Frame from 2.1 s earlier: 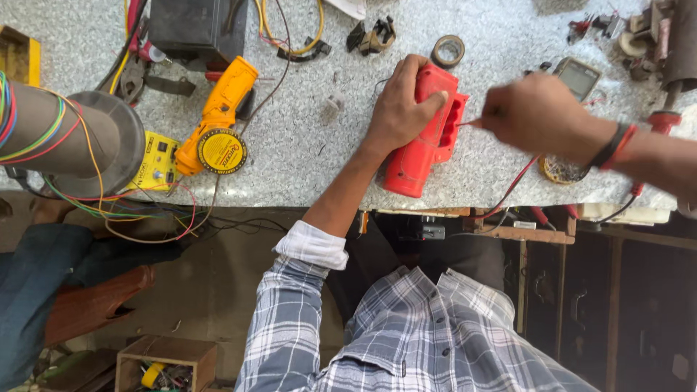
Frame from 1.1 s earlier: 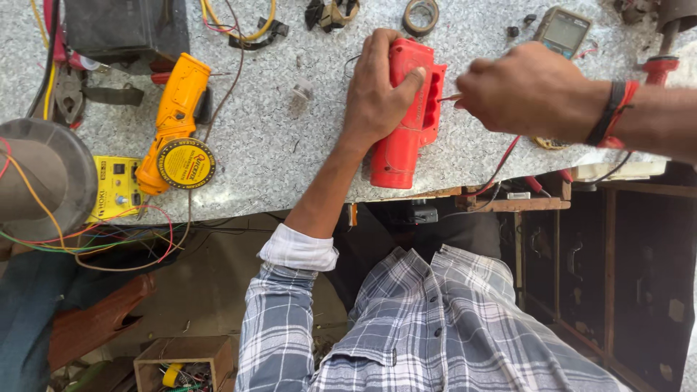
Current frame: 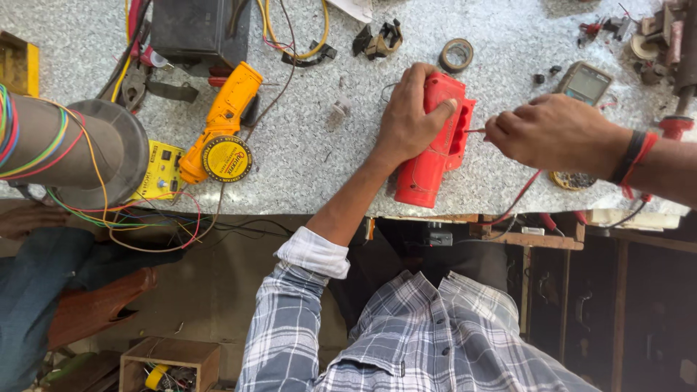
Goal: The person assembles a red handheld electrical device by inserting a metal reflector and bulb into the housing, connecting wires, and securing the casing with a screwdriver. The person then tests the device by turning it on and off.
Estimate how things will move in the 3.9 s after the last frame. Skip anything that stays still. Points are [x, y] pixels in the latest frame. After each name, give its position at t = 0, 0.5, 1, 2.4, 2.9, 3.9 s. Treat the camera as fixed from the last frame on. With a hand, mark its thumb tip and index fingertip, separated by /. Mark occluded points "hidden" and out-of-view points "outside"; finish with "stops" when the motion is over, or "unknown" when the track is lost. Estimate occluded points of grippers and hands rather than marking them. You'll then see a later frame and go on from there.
yellow-green tester screwdriver: [481, 131] [502, 130] [497, 128] [530, 112] [529, 123] [512, 96]
left hand: [453, 103]/[435, 77] [453, 103]/[434, 75] [454, 103]/[436, 77] [450, 101]/[429, 77] [450, 99]/[430, 74] [445, 90]/[418, 56]
right hand: [500, 139]/[496, 123] [498, 140]/[498, 123] [504, 137]/[505, 122] [493, 120]/[544, 56] [491, 123]/[548, 63] [495, 98]/[515, 58]

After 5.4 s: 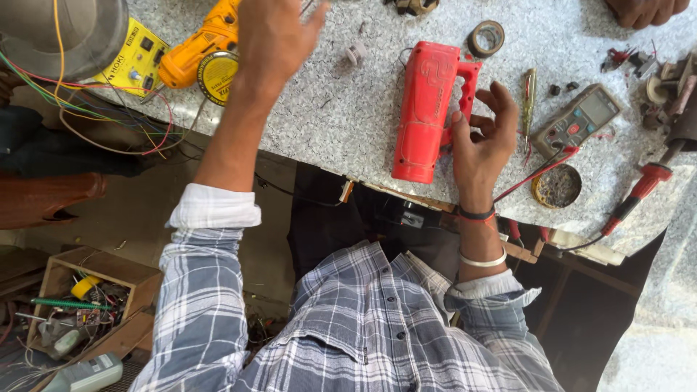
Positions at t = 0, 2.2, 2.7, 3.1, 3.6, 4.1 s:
right hand: [459, 115]/[495, 85] [488, 128]/[518, 94] [487, 130]/[518, 97] [487, 129]/[517, 97] [460, 147]/[468, 132] [479, 151]/[485, 147]

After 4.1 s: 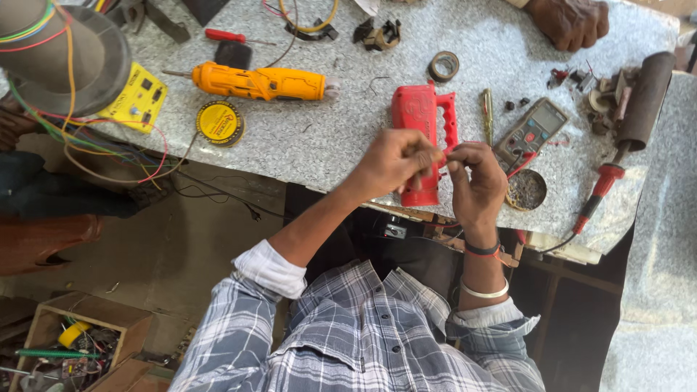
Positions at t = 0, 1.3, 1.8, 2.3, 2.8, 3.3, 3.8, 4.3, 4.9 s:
red handheld flashlight: [419, 125] [409, 122] [409, 128] [405, 127] [406, 128] [399, 131] stops
red-handled screwdriver: [231, 37] hidden hidden hidden hidden hidden hidden [237, 27] [452, 172]
left hand: [435, 152]/[430, 157] [388, 102]/[362, 83] [380, 107]/[354, 80] [382, 107]/[354, 74] [383, 106]/[357, 78] [408, 98]/[387, 73] unknown
right hand: [448, 159]/[453, 155] [450, 164]/[452, 160] [443, 173]/[445, 169] [435, 167]/[437, 158] [445, 178]/[439, 162] [464, 143]/[468, 128] [487, 145]/[496, 131] [493, 159]/[503, 143] [459, 168]/[464, 154]

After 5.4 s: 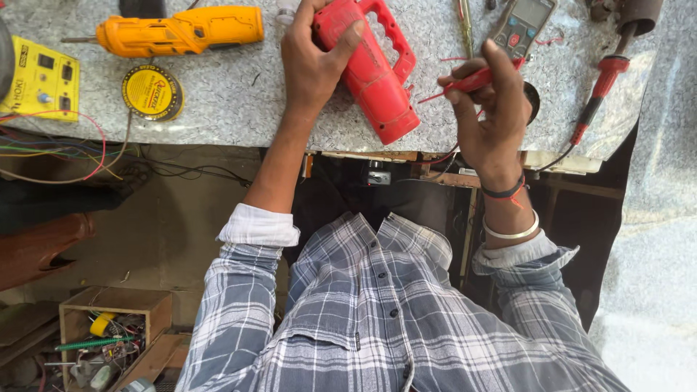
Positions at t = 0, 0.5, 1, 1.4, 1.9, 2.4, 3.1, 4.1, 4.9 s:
red-handled screwdriver: [466, 85] [437, 96] [436, 87] [462, 91] [454, 124] [439, 125] [439, 87] [458, 85] [456, 91]
left hand: [362, 28]/[338, 8] [362, 29]/[338, 16] [365, 23]/[343, 4] [356, 28]/[338, 8] [350, 43]/[332, 18] [352, 43]/[334, 25] [357, 22]/[336, 5] [360, 24]/[339, 8] [362, 26]/[340, 8]
right hand: [453, 89]/[489, 45] [432, 99]/[442, 62] [427, 96]/[437, 58] [447, 92]/[472, 57] [443, 124]/[476, 97] [431, 127]/[452, 98] [423, 96]/[431, 56] [431, 100]/[450, 31] [437, 107]/[450, 47]

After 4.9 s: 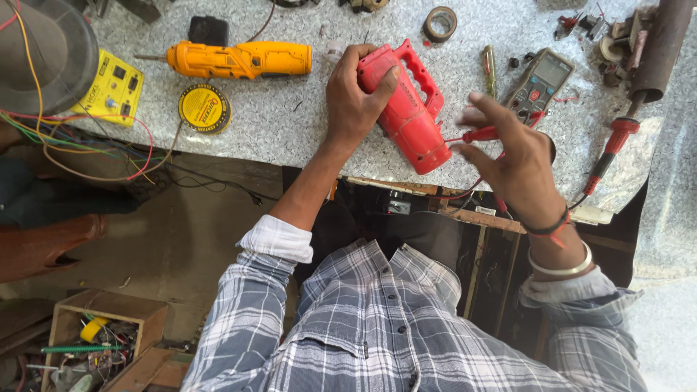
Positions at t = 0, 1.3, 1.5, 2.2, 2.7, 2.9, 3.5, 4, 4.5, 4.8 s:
red handheld flashlight: [404, 109] [402, 101] [396, 97] [388, 84] [398, 80] [401, 79] [407, 73] [400, 70] [405, 54] [447, 57]
red-handled screwdriver: [479, 135] [404, 151] [403, 147] [412, 98] [380, 117] [370, 117] [359, 99] [418, 85] [481, 69] [516, 95]
left hand: [397, 72]/[378, 55] [427, 67]/[418, 22] [368, 151]/[344, 99] [366, 114]/[348, 70] [366, 112]/[348, 71] [367, 111]/[348, 71] [368, 110]/[343, 66] [369, 112]/[345, 61] [422, 80]/[408, 9] [465, 99]/[459, 10]
right hand: [460, 148]/[477, 97] [393, 159]/[395, 121] [387, 151]/[397, 120] [401, 103]/[430, 42] [377, 124]/[366, 79] [372, 123]/[353, 81] [352, 111]/[333, 65] [353, 119]/[333, 82] [476, 71]/[487, 65] [505, 92]/[517, 90]

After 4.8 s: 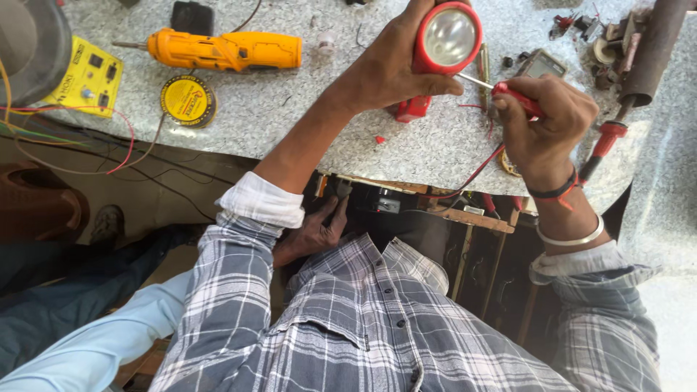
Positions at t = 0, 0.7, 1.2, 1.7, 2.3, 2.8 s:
red handheld flashlight: [441, 54] [446, 52] [437, 53] [414, 54] [385, 46] [395, 45]
red-handled screwdriver: [510, 96] [508, 102] [497, 101] [517, 100] [437, 52] [430, 48]
left hand: [459, 98]/[455, 5] [460, 99]/[476, 16] [450, 96]/[462, 25] [406, 58]/[422, 12] outside [361, 5]/outside
right hand: [499, 92]/[511, 90] [492, 100]/[503, 89] [487, 102]/[499, 83] [497, 96]/[517, 80] [431, 53]/[442, 43] [423, 50]/[437, 40]

